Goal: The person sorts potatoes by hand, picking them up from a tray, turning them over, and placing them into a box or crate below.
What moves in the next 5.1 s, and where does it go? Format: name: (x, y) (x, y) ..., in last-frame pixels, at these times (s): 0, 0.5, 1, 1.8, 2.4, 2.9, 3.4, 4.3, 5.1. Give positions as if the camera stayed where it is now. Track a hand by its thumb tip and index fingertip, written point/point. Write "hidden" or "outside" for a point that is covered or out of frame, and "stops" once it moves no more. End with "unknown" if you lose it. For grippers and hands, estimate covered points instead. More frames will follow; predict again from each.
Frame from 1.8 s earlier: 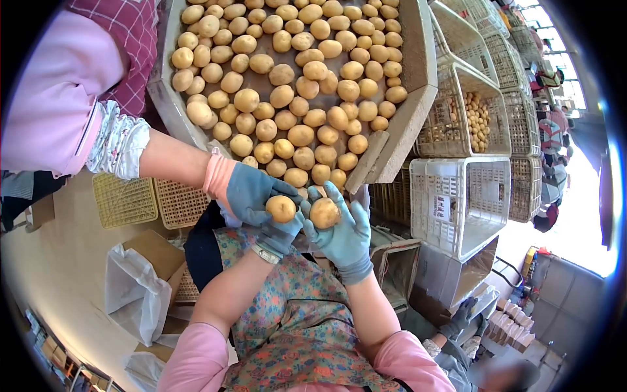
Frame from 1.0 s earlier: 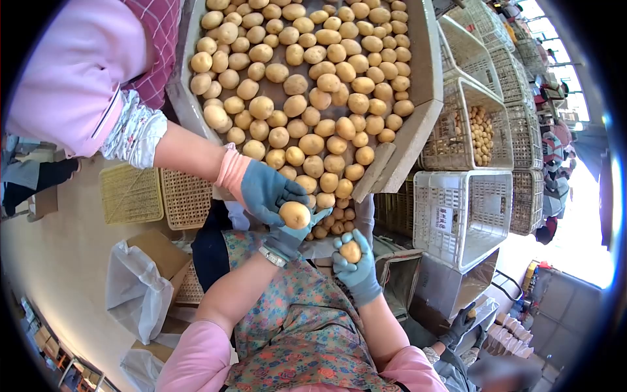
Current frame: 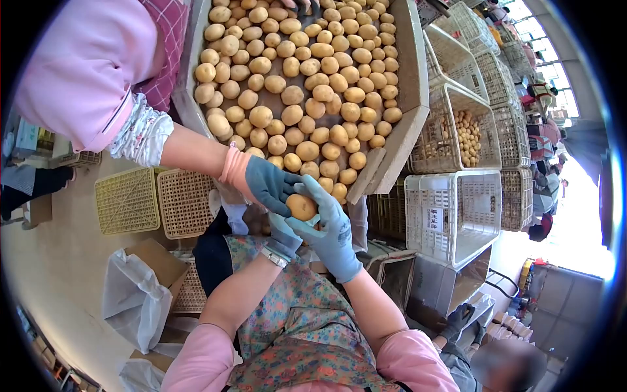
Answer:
smooth yellow potato: (301, 207) (389, 240) (485, 295) (468, 291) (468, 291) hidden hidden hidden hidden
left hand: (273, 198)/(295, 185) (277, 190)/(300, 180) (285, 182)/(304, 180) (282, 181)/(294, 181) unknown
right hand: (291, 223)/(311, 177) (358, 252)/(386, 211) (471, 291)/(462, 265) (461, 281)/(462, 287) (462, 282)/(462, 287) (440, 290)/(442, 290) (350, 300)/(350, 295) (289, 203)/(284, 181) (268, 186)/(263, 161)

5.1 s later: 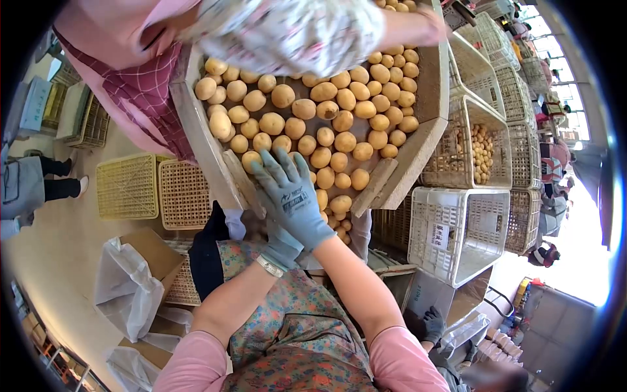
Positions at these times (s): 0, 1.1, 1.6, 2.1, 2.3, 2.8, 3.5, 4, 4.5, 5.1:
yellow potato: hidden hidden (352, 150) (350, 152) (348, 161) (323, 180) hidden hidden hidden hidden
left hand: (272, 200)/(293, 186) (280, 205)/(296, 190) (273, 198)/(300, 187) (275, 198)/(302, 187) (276, 195)/(302, 185) (275, 195)/(304, 184) (277, 204)/(299, 192) (277, 200)/(305, 190) (280, 211)/(294, 204) (276, 201)/(304, 189)
right hand: (269, 192)/(264, 165) (271, 199)/(278, 169) (357, 199)/(358, 185) (346, 160)/(359, 144) (343, 171)/(360, 152) (330, 208)/(349, 179) (348, 174)/(365, 153) (365, 203)/(359, 184) (287, 224)/(281, 217) (306, 177)/(297, 152)

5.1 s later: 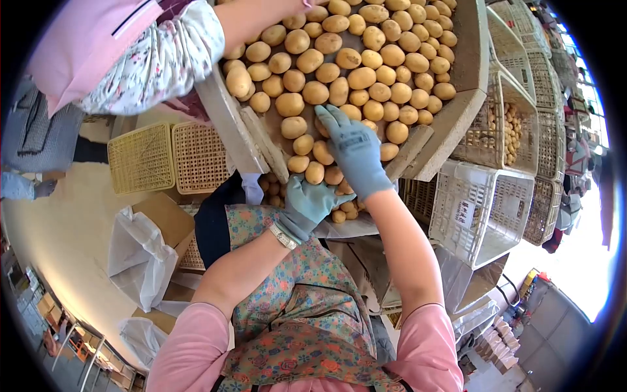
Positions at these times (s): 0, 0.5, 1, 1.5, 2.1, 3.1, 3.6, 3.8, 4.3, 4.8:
spotted oval potato: (323, 125) (412, 188) (472, 227) hidden hidden hidden hidden hidden hidden hidden
left hand: (299, 164)/(330, 152) (301, 163)/(330, 153) (302, 161)/(335, 153) (303, 169)/(320, 163) (296, 167)/(317, 155) (316, 190)/(324, 156) (328, 180)/(328, 152) (325, 171)/(328, 152) (300, 170)/(316, 159) (294, 165)/(319, 149)
right hand: (332, 139)/(323, 111) (375, 195)/(401, 161) (426, 220)/(441, 190) (341, 195)/(334, 184) (316, 115)/(338, 94) (485, 141)/(495, 134) (373, 163)/(368, 150) (472, 100)/(473, 91) (326, 131)/(327, 108) (441, 149)/(445, 136)

